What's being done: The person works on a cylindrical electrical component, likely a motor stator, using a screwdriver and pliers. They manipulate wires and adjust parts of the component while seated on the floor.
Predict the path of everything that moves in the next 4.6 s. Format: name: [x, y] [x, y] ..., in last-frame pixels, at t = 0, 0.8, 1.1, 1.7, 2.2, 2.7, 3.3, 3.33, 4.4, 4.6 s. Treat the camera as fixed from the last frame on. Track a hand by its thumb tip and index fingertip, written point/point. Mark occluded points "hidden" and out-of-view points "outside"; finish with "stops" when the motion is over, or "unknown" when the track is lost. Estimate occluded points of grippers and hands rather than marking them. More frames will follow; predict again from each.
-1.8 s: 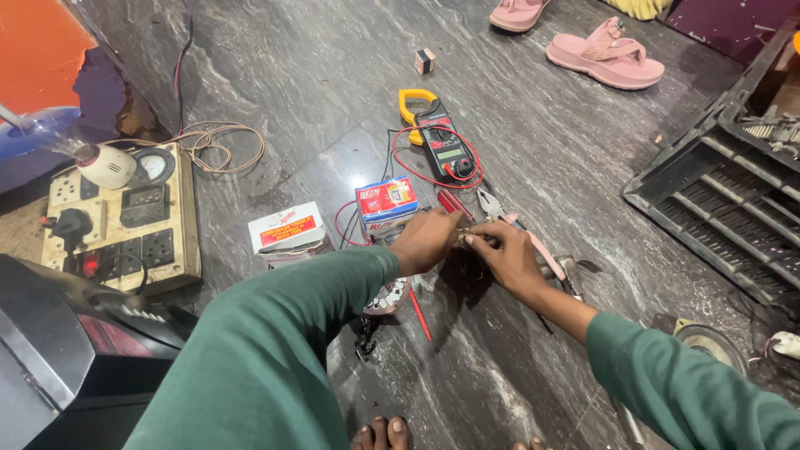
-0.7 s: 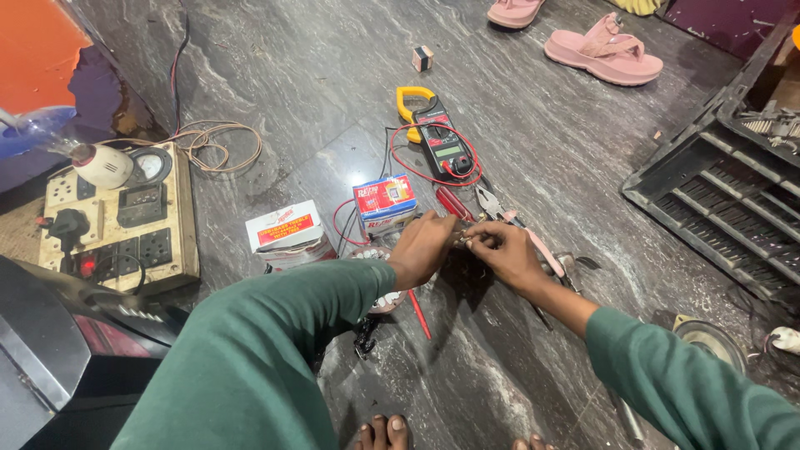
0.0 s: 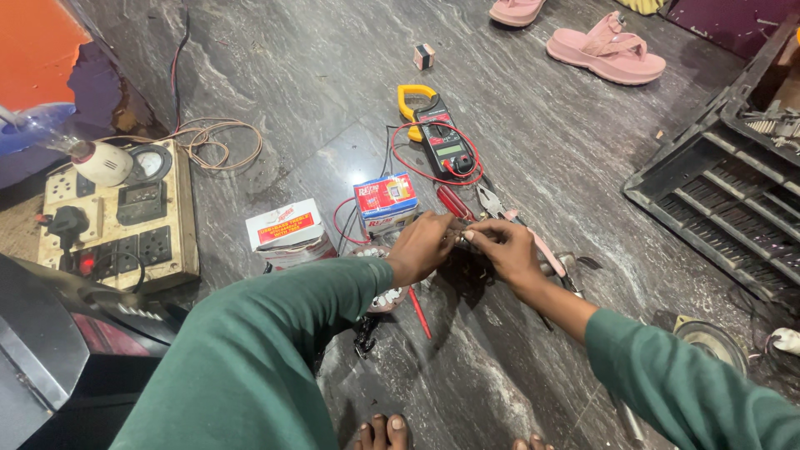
left hand: [453, 239]/[452, 228] [448, 231]/[454, 226] [452, 234]/[451, 226] [455, 236]/[453, 231] [461, 241]/[455, 233] [454, 238]/[451, 231] [466, 216]/[461, 215] [465, 216]/[461, 214] [461, 227]/[455, 223] [458, 229]/[455, 222]

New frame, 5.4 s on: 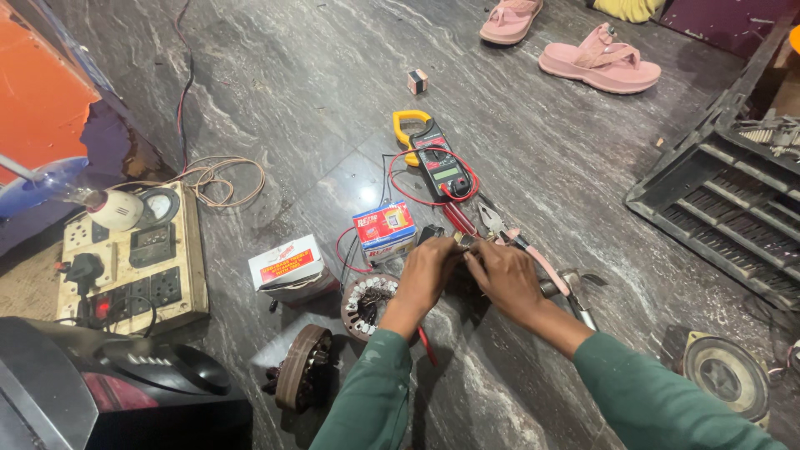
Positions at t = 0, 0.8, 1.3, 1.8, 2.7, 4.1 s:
left hand: [457, 256]/[452, 251] [449, 258]/[450, 248] [451, 263]/[443, 249] [438, 262]/[439, 251] [440, 260]/[442, 253] [444, 259]/[446, 253]
right hand: [467, 256]/[476, 251] [457, 256]/[472, 257] [458, 267]/[463, 259] [455, 266]/[464, 267] [458, 268]/[469, 262] [457, 264]/[462, 259]

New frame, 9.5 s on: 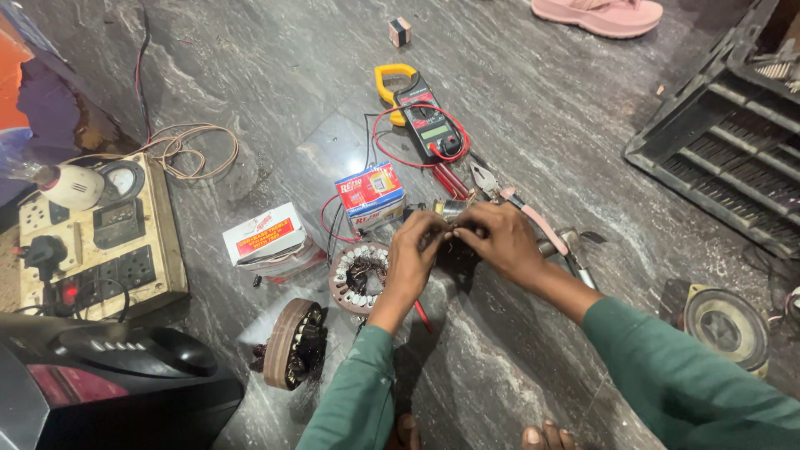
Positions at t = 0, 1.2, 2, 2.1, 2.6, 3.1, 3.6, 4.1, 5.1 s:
left hand: [443, 235]/[441, 227] [445, 230]/[428, 219] [434, 219]/[437, 213] [436, 221]/[439, 208] [447, 234]/[448, 212] [447, 233]/[448, 218] [439, 234]/[448, 216] [443, 228]/[449, 217] [449, 235]/[440, 227]

